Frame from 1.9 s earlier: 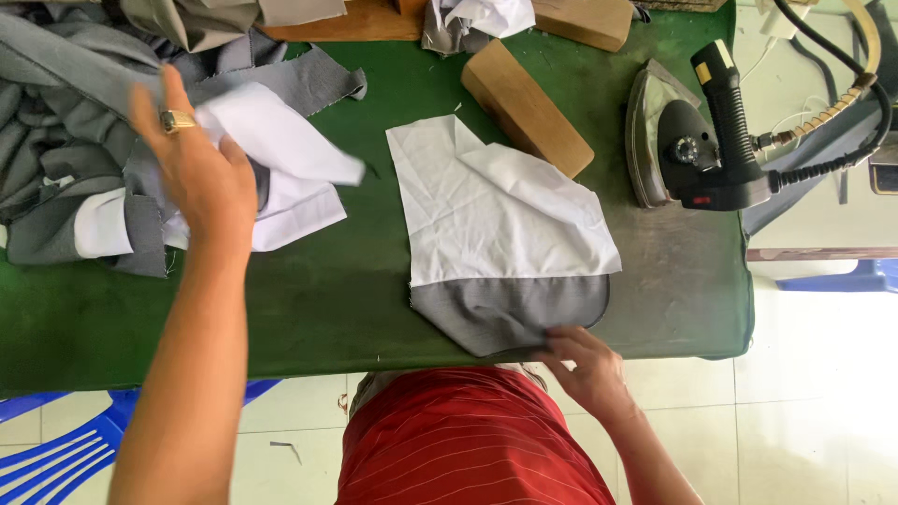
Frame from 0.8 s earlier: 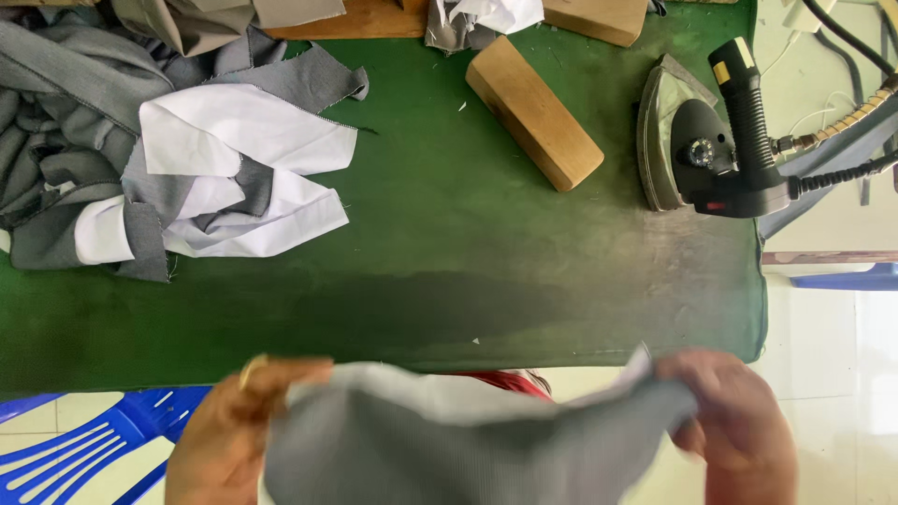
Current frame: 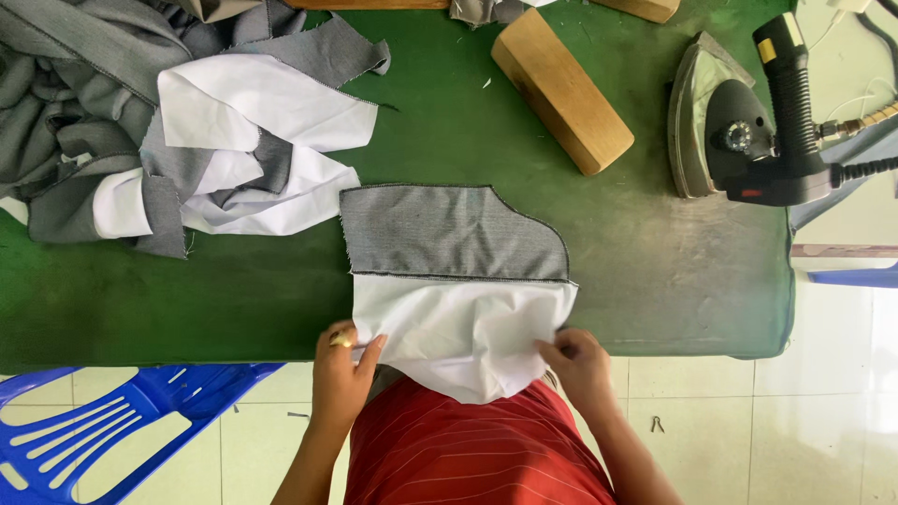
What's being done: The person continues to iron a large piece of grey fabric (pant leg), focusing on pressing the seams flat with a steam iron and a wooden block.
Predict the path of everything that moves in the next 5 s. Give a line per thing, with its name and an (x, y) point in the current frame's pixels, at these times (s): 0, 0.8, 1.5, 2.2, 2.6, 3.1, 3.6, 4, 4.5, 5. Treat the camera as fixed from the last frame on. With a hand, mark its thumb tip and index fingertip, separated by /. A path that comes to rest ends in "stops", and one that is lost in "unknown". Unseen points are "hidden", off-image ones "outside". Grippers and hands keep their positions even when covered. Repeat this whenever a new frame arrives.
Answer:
steam iron: (744, 129) (744, 129) (738, 129) (553, 298) (455, 298) (386, 304) (372, 301) (418, 303) (445, 315) (399, 279)
left hand: (380, 341)/(359, 344) (429, 285)/(421, 246) (469, 336)/(461, 310) (363, 290)/(285, 287) (357, 293)/(282, 287) (346, 345)/(304, 326) (424, 362)/(377, 339) (371, 336)/(331, 324) (342, 320)/(292, 316) (389, 342)/(339, 330)
right hand: (541, 347)/(556, 358) (442, 314)/(453, 263) (742, 87)/(776, 95) (520, 299)/(556, 278) (416, 319)/(451, 292) (342, 327)/(383, 299) (315, 322)/(348, 288) (359, 319)/(393, 289) (388, 333)/(427, 300) (332, 285)/(375, 257)

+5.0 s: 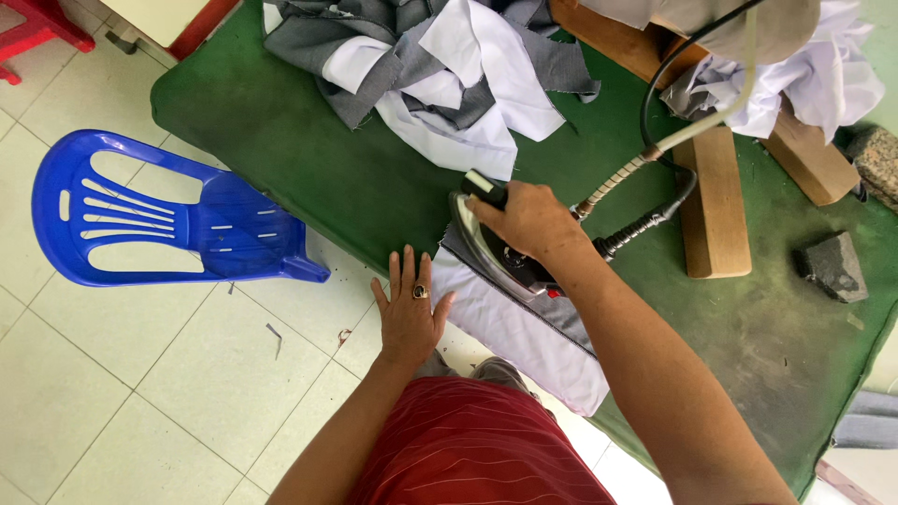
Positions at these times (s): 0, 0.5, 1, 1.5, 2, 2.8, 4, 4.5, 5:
steam iron: (512, 243) (536, 249) (491, 205) (501, 240) (531, 270) (504, 258) (517, 267) (542, 284) (549, 288)
grey fabric piece with white lining: (463, 144) (460, 125) (452, 126) stops
left hand: (454, 293)/(426, 256) (471, 160)/(466, 134) (411, 186)/(415, 164) (420, 272)/(412, 247) (468, 312)/(450, 268) (461, 338)/(441, 292) (453, 289)/(439, 251) (440, 235)/(404, 200) (448, 230)/(400, 197)
right hand: (469, 209)/(504, 215) (498, 198)/(535, 226) (449, 172)/(482, 188) (456, 226)/(488, 227) (488, 269)/(522, 267) (451, 260)/(486, 253) (464, 261)/(499, 259) (491, 269)/(523, 272) (499, 270)/(533, 275)

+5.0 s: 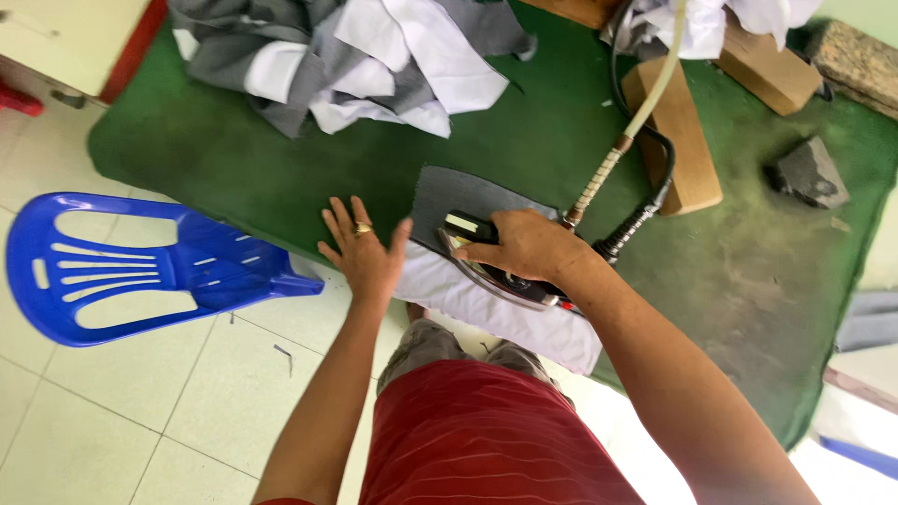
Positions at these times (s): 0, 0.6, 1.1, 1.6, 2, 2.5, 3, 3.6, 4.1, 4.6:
steam iron: (512, 262) (549, 273) (595, 285) (599, 270) (559, 221) (542, 237) (560, 253) (562, 256) (571, 283) (520, 264)
wooden block: (672, 136) (672, 136) (675, 140) (583, 136) (406, 199) (401, 198) (399, 198) (400, 196) (393, 191) (385, 183)
left hand: (408, 223)/(354, 199) (454, 176)/(436, 145) (632, 152)/(711, 130) (598, 173)/(626, 107) (439, 209)/(410, 156) (436, 198)/(403, 151) (437, 198)/(404, 149) (435, 190)/(404, 150) (433, 199)/(405, 145) (422, 192)/(394, 141)
right hand: (456, 255)/(496, 252) (495, 253)/(531, 256) (549, 283)/(570, 285) (573, 257)/(586, 258) (526, 212)/(535, 208) (501, 247)/(513, 243) (521, 261)/(530, 254) (531, 270)/(540, 268) (540, 290)/(555, 286) (483, 271)/(497, 266)

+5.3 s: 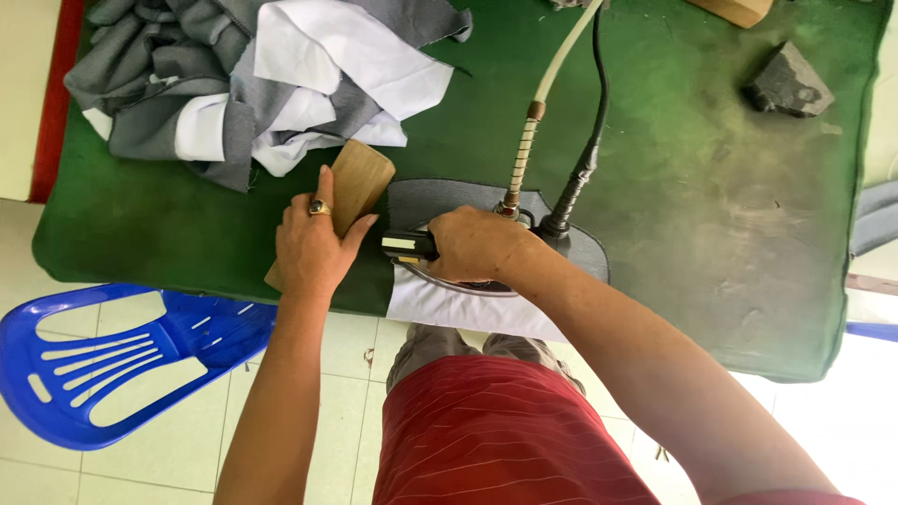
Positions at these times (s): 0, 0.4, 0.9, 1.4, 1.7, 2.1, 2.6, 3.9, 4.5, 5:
steam iron: (470, 252) (565, 273) (628, 289) (672, 304) (651, 289) (554, 264) (519, 218) (624, 257) (634, 255) (572, 270)
wooden block: (331, 217) (425, 212) (441, 248) (359, 229) (296, 195) stops
left hand: (371, 216)/(323, 168) (451, 232)/(434, 163) (475, 280)/(493, 231) (390, 256)/(400, 202) (357, 213)/(346, 161) (446, 264)/(419, 219) (449, 231)/(419, 186) (440, 277)/(409, 232) (440, 275)/(409, 230) (449, 294)/(423, 241)
right hand: (432, 269)/(442, 257) (529, 272)/(542, 263) (601, 292)/(610, 284) (650, 306)/(657, 298) (607, 294)/(627, 284) (490, 268)/(524, 256) (469, 193)/(500, 191) (596, 271)/(604, 256) (605, 264)/(611, 252) (519, 306)/(545, 277)

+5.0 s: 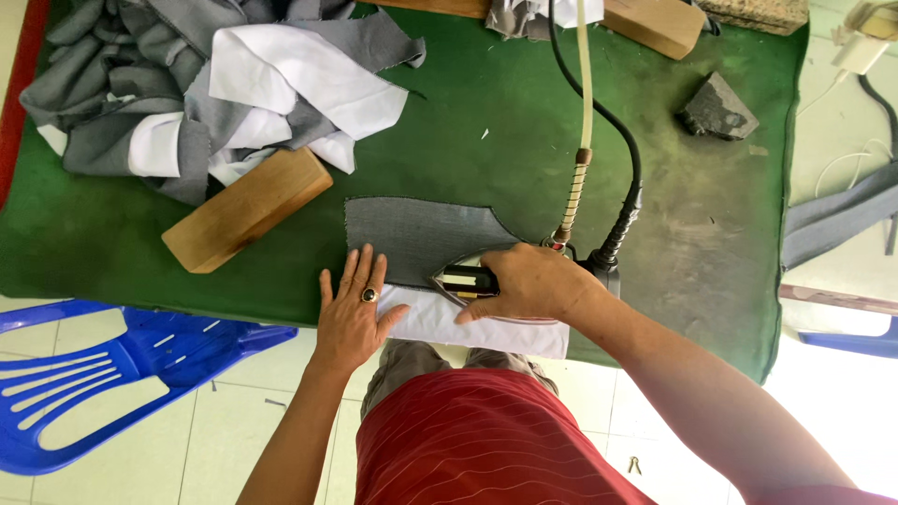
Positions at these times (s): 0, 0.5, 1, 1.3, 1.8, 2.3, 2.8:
steam iron: (516, 285) (464, 247) (519, 260) (544, 267) (583, 279) (607, 288) (675, 303)
wooden block: (248, 209) (248, 209) (248, 209) (259, 206) (433, 267) (464, 278) (522, 291)
left hand: (407, 310)/(382, 258) (412, 276)/(383, 228) (341, 248)/(318, 202) (289, 226)/(270, 172) (444, 300)/(457, 256) (474, 310)/(495, 275) (528, 322)/(555, 290)
right hand: (465, 319)/(493, 291) (417, 226)/(459, 221) (483, 216)/(517, 227) (514, 224)/(544, 239) (554, 244)/(584, 248) (578, 257)/(606, 257) (641, 264)/(668, 283)

